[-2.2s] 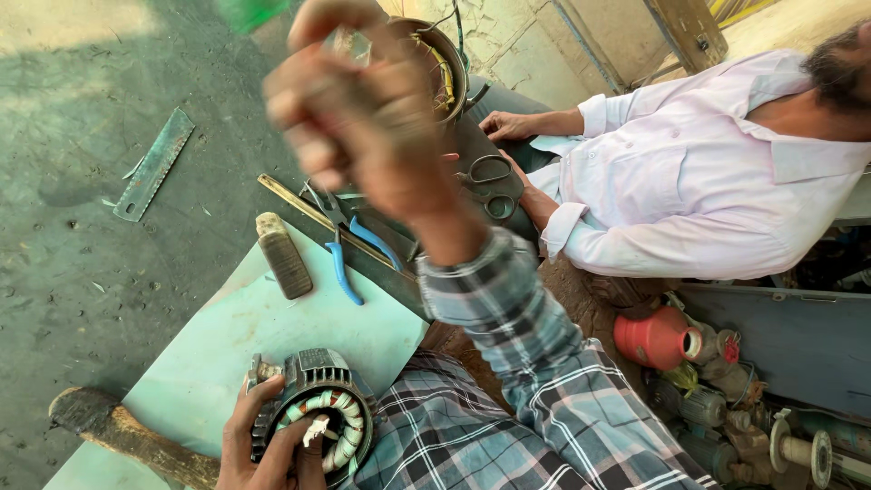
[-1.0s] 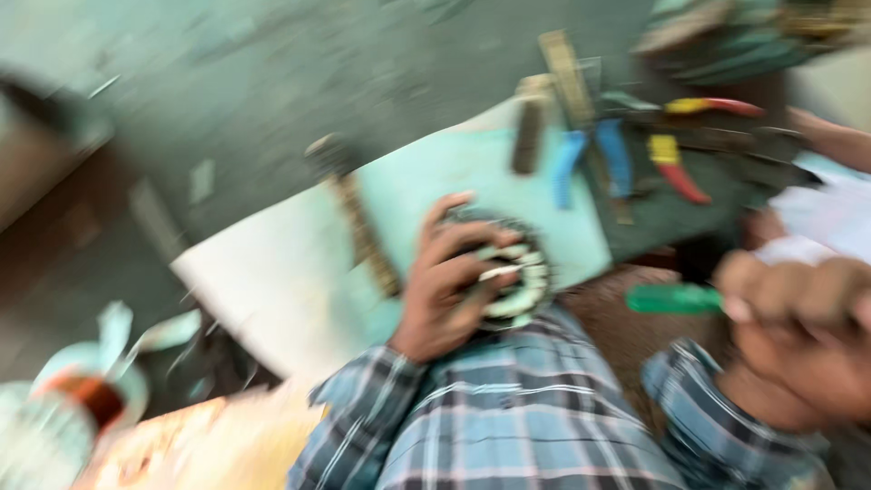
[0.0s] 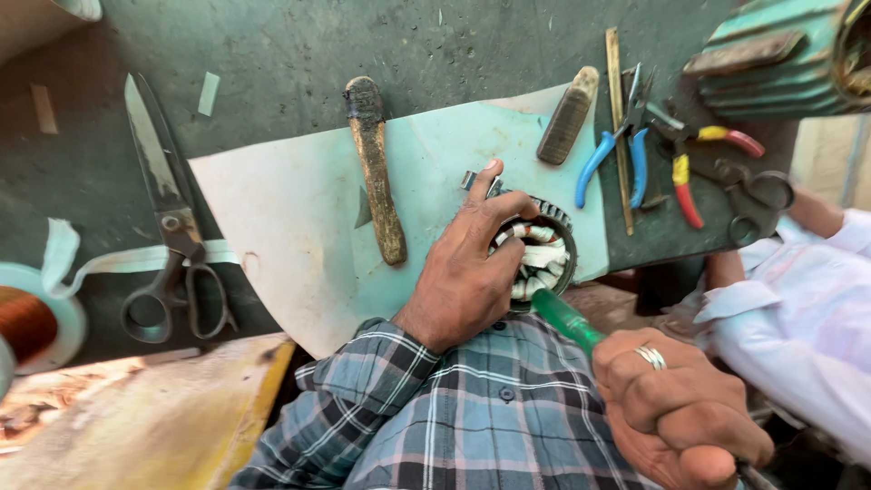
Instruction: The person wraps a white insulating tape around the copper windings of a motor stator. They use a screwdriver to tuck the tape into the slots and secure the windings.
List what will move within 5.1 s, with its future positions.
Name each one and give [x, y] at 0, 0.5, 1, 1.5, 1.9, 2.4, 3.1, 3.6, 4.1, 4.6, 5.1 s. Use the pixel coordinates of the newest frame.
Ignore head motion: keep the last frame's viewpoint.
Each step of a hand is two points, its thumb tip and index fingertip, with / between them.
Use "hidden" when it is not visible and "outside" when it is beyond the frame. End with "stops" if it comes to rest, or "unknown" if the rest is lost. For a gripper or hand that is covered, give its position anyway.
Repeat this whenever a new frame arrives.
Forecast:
green-handled screwdriver: [599, 347] [625, 339] [654, 358] [595, 346] [811, 297] [569, 340] [568, 334] [672, 152] [421, 98] stops
small motor stator with white-taped windings: [528, 250] [531, 253] [506, 257] [503, 262] [504, 266] [496, 275] [485, 266] [506, 268] [537, 272] [534, 272] [526, 280]
short dark wooden block: [568, 117] [568, 117] [568, 117] [568, 117] [568, 117] [568, 117] [568, 117] [568, 117] [568, 117] [610, 132] [613, 315]
left hand: [521, 246]/[512, 253] [524, 252]/[516, 252] [520, 354]/[521, 345] [500, 366]/[520, 340] [494, 353]/[519, 339] [492, 362]/[500, 352] [488, 365]/[498, 352] [505, 369]/[502, 362] [533, 268]/[528, 264] [547, 253]/[532, 249] [541, 254]/[533, 243]
right hand: [736, 460]/[685, 440] [751, 460]/[683, 432] outside/[703, 462] [624, 429]/[641, 432] [623, 458]/[643, 448] [585, 468]/[601, 445] [597, 480]/[604, 449] [613, 201]/[626, 190] [661, 126]/[670, 97] [567, 171]/[600, 118] [631, 346]/[600, 270]

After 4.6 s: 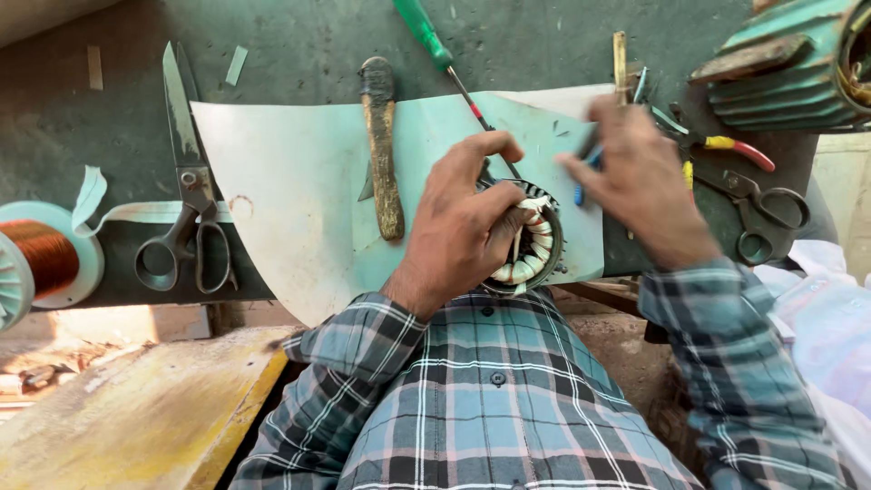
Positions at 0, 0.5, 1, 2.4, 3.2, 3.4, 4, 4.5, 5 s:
small motor stator with white-taped windings: [514, 234] [513, 243] [506, 240] [496, 241] [510, 254] [517, 263] [522, 256] [518, 248] [506, 251]
short dark wooden block: [602, 122] [599, 292] [562, 277] [556, 281] [551, 269] [550, 281] [549, 312] [588, 282] [609, 164]
left hand: [528, 217]/[513, 210] [523, 219]/[515, 207] [517, 220]/[509, 203] [489, 310]/[470, 301] [534, 297]/[521, 283] [542, 248]/[512, 247] [524, 220]/[509, 222] [518, 216]/[503, 220] [537, 298]/[507, 308]
right hand: [558, 155]/[592, 106] [607, 324]/[582, 246] [571, 318]/[569, 279] [578, 323]/[547, 288] [563, 347]/[565, 317] [567, 348]/[563, 320] [531, 345]/[536, 311] [582, 337]/[584, 301] [588, 282]/[597, 237]

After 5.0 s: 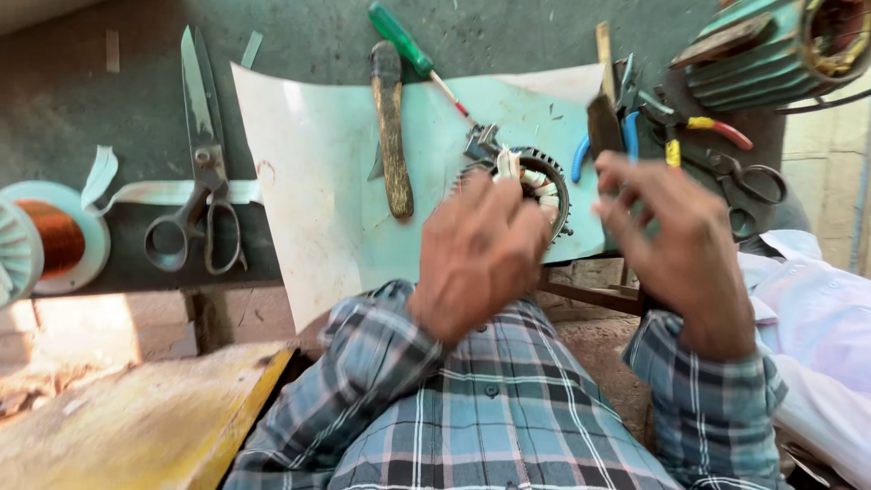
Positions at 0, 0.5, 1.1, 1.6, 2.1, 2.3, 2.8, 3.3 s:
short dark wooden block: [606, 133] [588, 145] stops
left hand: [550, 224]/[522, 237] [593, 365]/[563, 365] [519, 246]/[496, 201] [532, 248]/[479, 162] [501, 210]/[480, 183] [493, 201]/[483, 200] [517, 217]/[509, 194] [509, 217]/[498, 204]
right hand: [596, 218]/[601, 175] [563, 286]/[553, 264] [558, 294]/[538, 280] [549, 299]/[536, 280] [577, 272]/[546, 245] [543, 232]/[541, 204] [524, 218]/[527, 200] [523, 238]/[518, 209]

